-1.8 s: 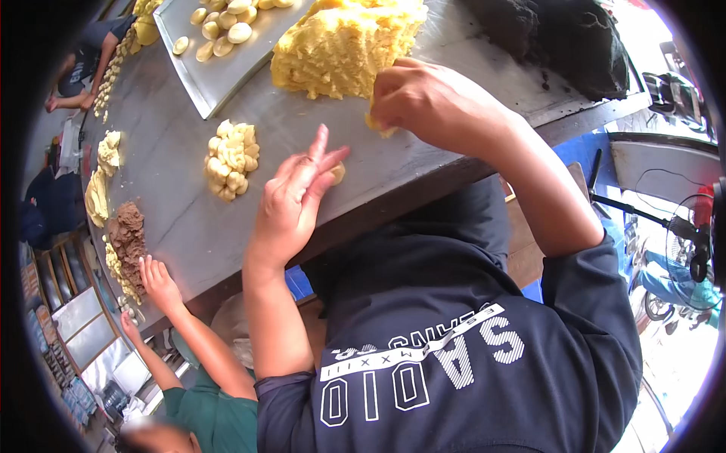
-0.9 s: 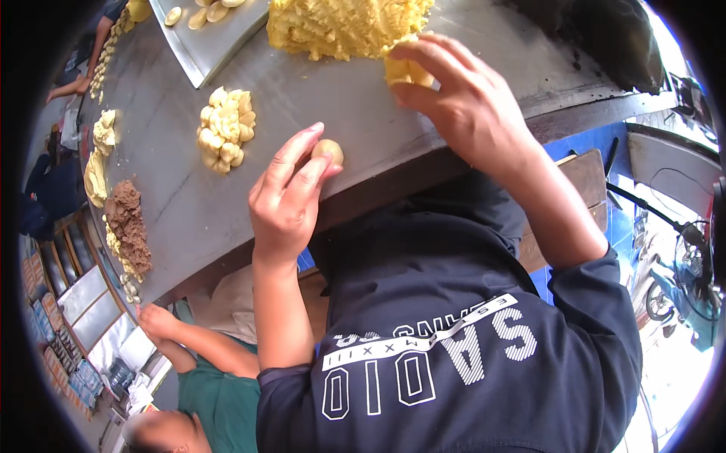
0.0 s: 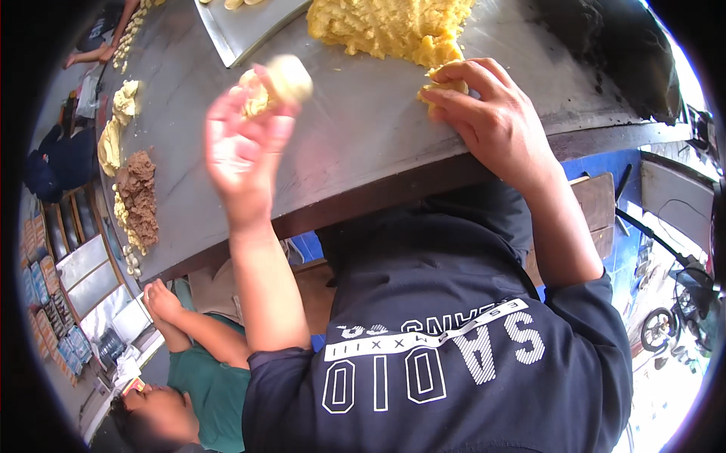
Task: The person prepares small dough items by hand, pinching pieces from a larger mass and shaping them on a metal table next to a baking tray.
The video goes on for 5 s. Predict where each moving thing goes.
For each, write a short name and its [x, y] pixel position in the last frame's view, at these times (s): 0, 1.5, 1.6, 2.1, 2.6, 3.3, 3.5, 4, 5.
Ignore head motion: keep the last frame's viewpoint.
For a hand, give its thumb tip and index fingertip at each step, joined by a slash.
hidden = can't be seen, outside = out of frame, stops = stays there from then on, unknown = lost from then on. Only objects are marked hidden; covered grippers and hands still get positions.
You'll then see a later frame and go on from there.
pale dough piece: hidden [331, 144] [331, 145] [334, 147] [336, 149] [348, 147] [345, 151] [365, 171] [364, 173]
small lump of yellow filling: [442, 91] [437, 78] [436, 81] [433, 95] [430, 110] [362, 143] [358, 144] [349, 98] [367, 103]
left hand: [277, 117]/[255, 87] [337, 148]/[326, 130] [387, 89]/[361, 87] [421, 103]/[418, 102] [324, 146]/[317, 145] [374, 149]/[359, 129] [389, 154]/[355, 139] [417, 177]/[376, 143] [406, 187]/[375, 162]
right hand: [444, 113]/[432, 98] [434, 98]/[435, 84] [427, 100]/[433, 85] [441, 93]/[435, 82] [440, 132]/[428, 105] [386, 170]/[367, 155] [379, 190]/[359, 170] [368, 153]/[361, 131] [382, 168]/[374, 122]

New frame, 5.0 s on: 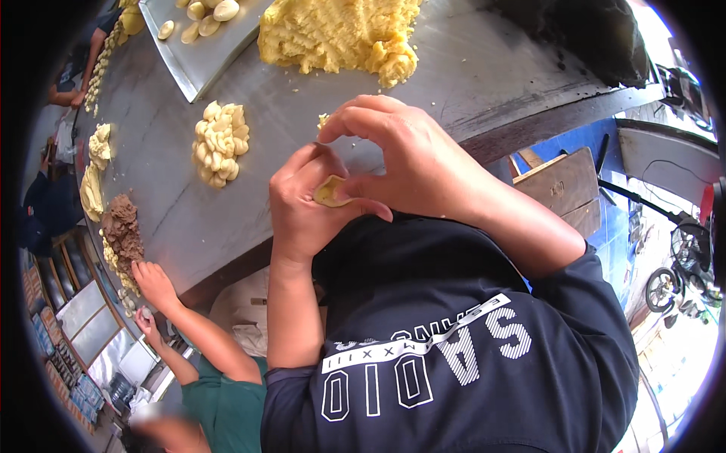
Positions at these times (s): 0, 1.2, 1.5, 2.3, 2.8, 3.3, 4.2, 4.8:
pale dough piece: [331, 191] [280, 185] [300, 185] [310, 184] [304, 185] [312, 181] hidden hidden
small lump of yellow filling: [323, 121] [384, 84] hidden hidden hidden hidden hidden hidden
small lump of yellow filling: hidden hidden hidden [380, 101] [384, 101] [376, 103] [389, 105] [398, 88]
left hand: [377, 197]/[342, 178] [325, 182]/[301, 187] [297, 160]/[309, 187] [313, 184]/[297, 145] [314, 196]/[291, 167] [306, 149]/[293, 151] [235, 107]/[205, 107] [298, 155]/[291, 136]
right hand: [347, 183]/[332, 139] [393, 99]/[373, 88] [413, 54]/[396, 48] [402, 105]/[380, 92] [398, 119]/[379, 105] [405, 104]/[389, 101] [395, 121]/[386, 105] [395, 108]/[383, 83]

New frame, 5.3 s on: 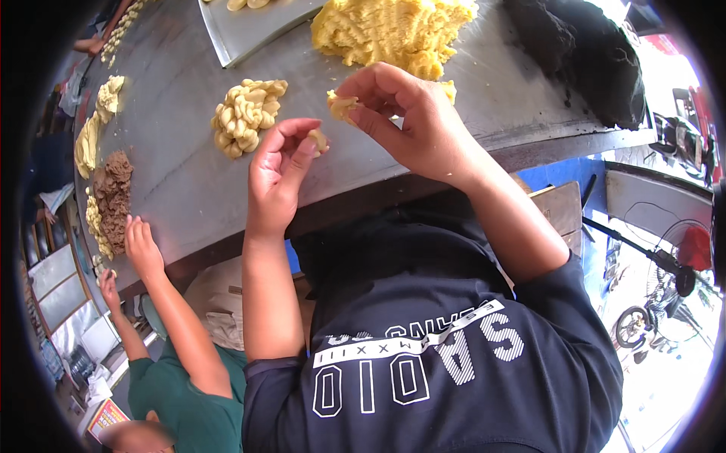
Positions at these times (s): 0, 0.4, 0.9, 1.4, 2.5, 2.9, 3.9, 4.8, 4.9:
pale dough piece: [318, 143] [327, 142] [338, 132] [318, 129] [333, 134] [331, 148] [288, 142] hidden hidden
left hand: [313, 140]/[319, 128] [319, 139]/[342, 139] [325, 145]/[334, 154] [307, 138]/[306, 116] [327, 144]/[320, 118] [323, 138]/[336, 129] [296, 150]/[292, 133] [314, 151]/[316, 157] [292, 147]/[291, 146]
right hand: [349, 120]/[341, 101] [340, 156]/[315, 127] [345, 138]/[331, 120] [342, 133]/[328, 107] [344, 144]/[331, 123] [337, 156]/[322, 139] [237, 89]/[236, 82] [316, 118]/[306, 99] [316, 106]/[305, 94]

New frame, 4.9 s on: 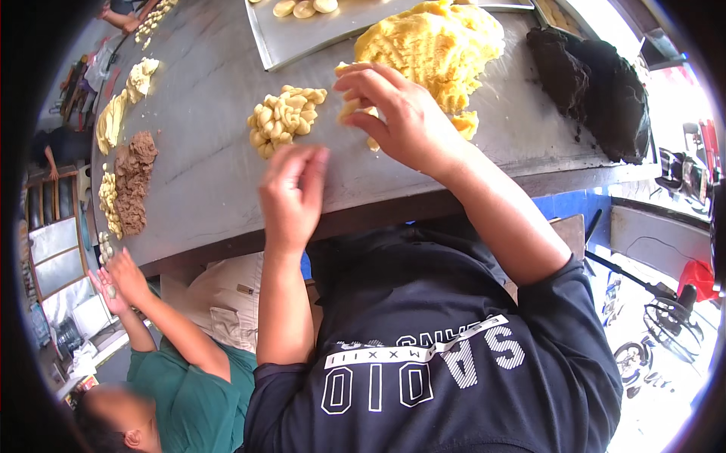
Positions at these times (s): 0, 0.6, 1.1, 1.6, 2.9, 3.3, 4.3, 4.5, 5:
pale dough piece: hidden [273, 156] [366, 156] [343, 175] [342, 177] [342, 175] [397, 185] [388, 186] [380, 156]
small lump of yellow filling: [464, 125] [460, 132] [450, 130] [459, 121] [465, 140] [436, 140] [399, 180] hidden hidden
left hand: [322, 155]/[321, 153] [278, 166]/[270, 163] [365, 166]/[365, 145] [344, 181]/[342, 166] [346, 91]/[357, 101] [324, 172]/[320, 167] [412, 218]/[395, 179] [402, 200]/[385, 170] [357, 146]/[372, 148]
right hand: [351, 120]/[342, 106] [460, 148]/[459, 132] [457, 144]/[449, 137] [454, 137]/[452, 122] [452, 139]/[459, 123] [443, 159]/[431, 140] [403, 185]/[395, 152] [393, 171]/[381, 150] [444, 144]/[438, 129]

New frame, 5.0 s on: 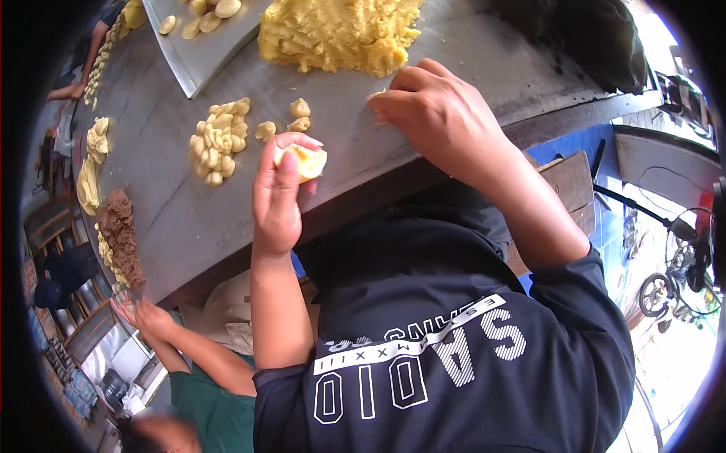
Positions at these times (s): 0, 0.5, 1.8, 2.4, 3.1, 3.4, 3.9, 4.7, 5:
pale dough piece: [302, 162] [315, 168] [316, 172] [299, 177] [253, 159] [269, 155] [307, 146] [318, 182] [313, 183]
small lump of yellow filling: hidden hidden hidden hidden hidden hidden [391, 74] [378, 105] [352, 116]
left hand: [285, 152]/[308, 146] [366, 175]/[329, 155] [306, 138]/[321, 169] [279, 139]/[311, 168] [284, 126]/[267, 119] [226, 180]/[250, 194] [320, 136]/[324, 148] [319, 179]/[307, 135] [317, 175]/[298, 137]
right hand: [393, 113]/[382, 100] [365, 125]/[356, 113] [374, 85]/[370, 80] [379, 81]/[369, 73] [337, 92]/[338, 91] [341, 147]/[337, 145] [407, 71]/[397, 70] [387, 113]/[373, 97] [372, 118]/[360, 112]

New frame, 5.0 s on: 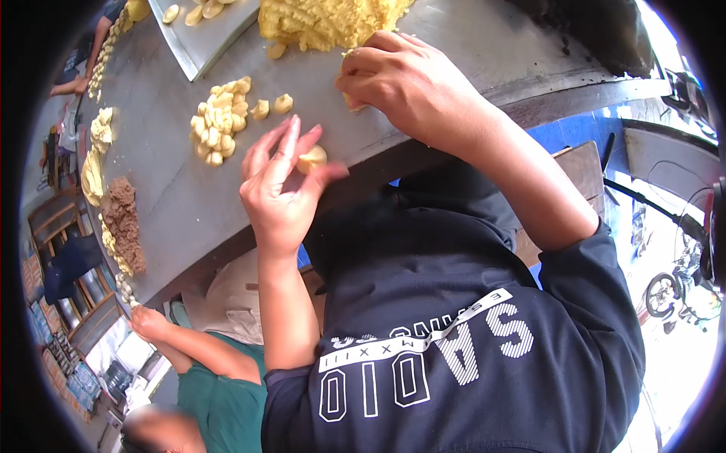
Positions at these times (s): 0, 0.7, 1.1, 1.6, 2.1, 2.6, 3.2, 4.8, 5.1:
pale dough piece: [282, 104] [282, 104] [282, 104] [268, 109] [293, 154] [291, 153] [288, 153] [309, 154] [301, 165]
small lump of yellow filling: [352, 93] [384, 56] [408, 70] [379, 66] [384, 81] [402, 75] [410, 81] hidden hidden
left hand: [317, 154]/[297, 116] [307, 150]/[299, 145] [308, 146]/[293, 143] [288, 116]/[278, 112] [302, 163]/[289, 143] [346, 66]/[324, 76] [269, 144]/[259, 136] [349, 155]/[330, 153] [346, 164]/[325, 165]
right hand: [372, 95]/[360, 89] [399, 72]/[383, 66] [420, 83]/[409, 68] [388, 84]/[386, 64] [391, 89]/[393, 74] [407, 83]/[403, 72] [411, 93]/[404, 72] [358, 117]/[330, 90] [397, 15]/[372, 10]

